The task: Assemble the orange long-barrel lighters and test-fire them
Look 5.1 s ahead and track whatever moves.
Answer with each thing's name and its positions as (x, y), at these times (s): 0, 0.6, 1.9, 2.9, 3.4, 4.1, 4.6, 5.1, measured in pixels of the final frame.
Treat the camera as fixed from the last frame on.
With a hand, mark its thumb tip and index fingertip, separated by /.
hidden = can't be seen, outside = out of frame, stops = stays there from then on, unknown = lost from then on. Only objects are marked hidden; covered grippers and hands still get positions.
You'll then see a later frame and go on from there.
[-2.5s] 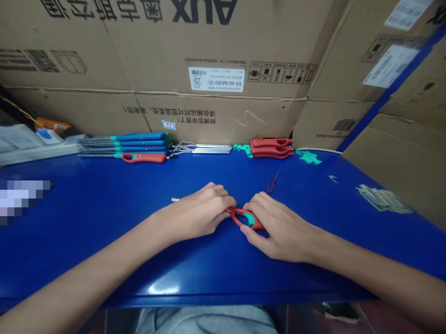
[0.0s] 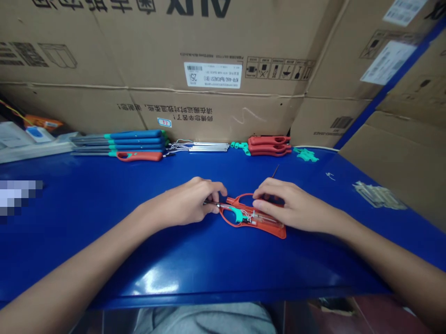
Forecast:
orange long-barrel lighter with green trigger: (239, 216) (239, 214) (234, 217) (236, 219) (238, 222) stops
left hand: (215, 208)/(225, 199) (249, 220)/(240, 211) (240, 221)/(240, 215) (242, 214)/(247, 216) (243, 212)/(244, 217) (241, 209)/(245, 221) stops
right hand: (254, 203)/(253, 203) (255, 226)/(254, 217) (250, 224)/(247, 221) (247, 224)/(247, 221) (248, 223)/(246, 227) (249, 225)/(253, 234) stops

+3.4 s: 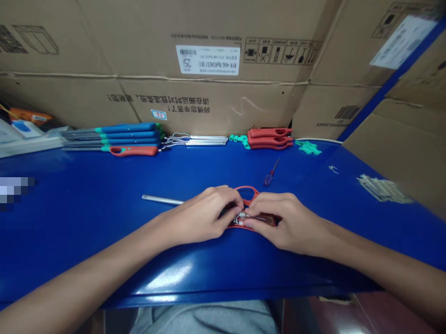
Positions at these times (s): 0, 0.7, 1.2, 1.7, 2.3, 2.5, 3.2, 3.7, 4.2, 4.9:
orange long-barrel lighter with green trigger: (236, 220) (234, 222) (235, 223) (236, 223) (232, 213) (232, 212) (248, 218) (238, 217) (238, 218) (241, 212)
orange lighter casing half: (256, 196) (256, 196) (256, 196) (256, 196) (258, 191) (258, 191) (269, 258) (260, 256) stops
left hand: (240, 209)/(242, 214) (239, 206)/(243, 218) (239, 207)/(243, 218) (239, 209)/(244, 219) (250, 218)/(245, 218) (246, 215)/(246, 217) (253, 217)/(255, 220) (213, 213)/(218, 202) (212, 211)/(218, 207) (216, 206)/(218, 198)
right hand: (246, 221)/(244, 224) (247, 222)/(251, 232) (248, 222)/(252, 232) (249, 223)/(252, 232) (246, 220)/(244, 213) (244, 223)/(244, 215) (255, 241)/(248, 223) (268, 234)/(244, 223) (269, 237)/(242, 224) (267, 228)/(246, 219)

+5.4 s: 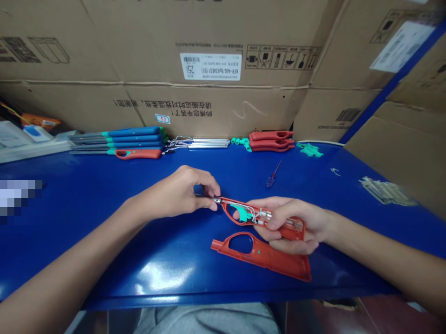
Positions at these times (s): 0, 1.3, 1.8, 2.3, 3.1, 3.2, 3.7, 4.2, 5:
left hand: (220, 207)/(218, 200) (217, 201)/(221, 207) (220, 204)/(224, 200) (223, 206)/(230, 204) (217, 201)/(221, 202) stops
right hand: (270, 227)/(245, 216) (270, 222)/(246, 217) (273, 224)/(243, 216) (270, 227)/(243, 218) (256, 202)/(277, 228) (256, 203)/(277, 229) (253, 210)/(261, 225) (266, 223)/(241, 215) (259, 225)/(242, 218)

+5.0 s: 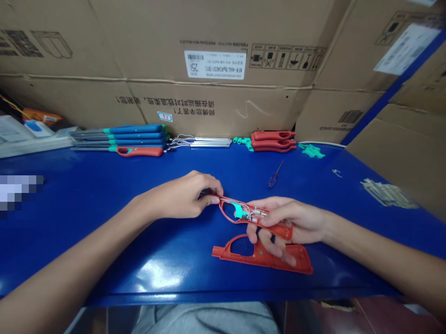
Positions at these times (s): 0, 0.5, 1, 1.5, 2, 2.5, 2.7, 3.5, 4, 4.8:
left hand: (218, 199)/(223, 201) (233, 204)/(235, 192) (263, 222)/(241, 210) (254, 214)/(243, 199) (244, 207)/(237, 208) (242, 206)/(236, 210) (242, 204)/(236, 209) (241, 207)/(236, 210) (244, 208)/(235, 210) (237, 204)/(234, 210)
right hand: (262, 224)/(245, 217) (262, 225)/(245, 217) (265, 227)/(252, 219) (265, 226)/(253, 216) (269, 223)/(249, 210) (266, 222)/(260, 217) (270, 225)/(247, 209) (268, 233)/(250, 215) (266, 235)/(247, 219) (256, 184)/(231, 215)

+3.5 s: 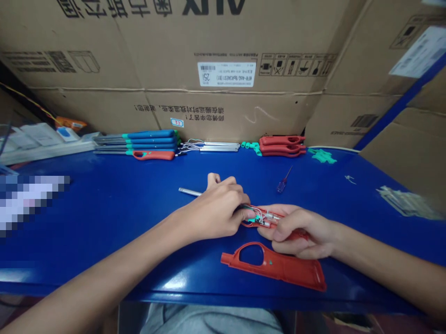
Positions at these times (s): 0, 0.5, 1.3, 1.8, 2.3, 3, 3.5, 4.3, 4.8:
right hand: (278, 239)/(260, 219) (276, 240)/(257, 224) (266, 189)/(241, 219) (267, 191)/(249, 216) (266, 190)/(246, 215) (267, 191)/(246, 216) (267, 189)/(251, 220) stops

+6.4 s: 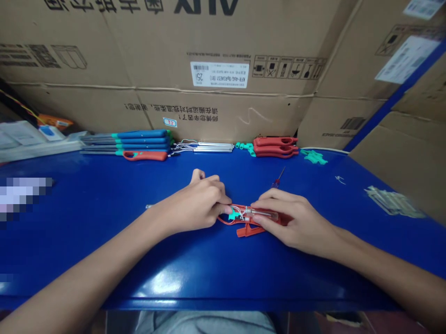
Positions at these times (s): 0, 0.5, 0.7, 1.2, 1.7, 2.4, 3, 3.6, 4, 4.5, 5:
orange long-barrel lighter with green trigger: (235, 214) (236, 215) (236, 219) (237, 221) (236, 223) (235, 224) (233, 224) (230, 220) (229, 219) (230, 218) (233, 221)
left hand: (227, 206)/(225, 216) (241, 214)/(245, 215) (242, 210)/(243, 217) (244, 211)/(243, 217) (245, 212)/(244, 220) (244, 213)/(245, 221) (244, 214)/(245, 223) (230, 221)/(232, 205) (225, 221)/(221, 214) (225, 220)/(233, 218) (229, 222)/(234, 218)
right hand: (257, 217)/(249, 213) (253, 217)/(244, 217) (253, 219)/(246, 218) (253, 218)/(250, 217) (254, 223)/(253, 223) (255, 225)/(252, 231) (257, 230)/(252, 236) (249, 220)/(250, 220) (251, 219)/(248, 219) (252, 225)/(247, 215) (263, 215)/(244, 207)

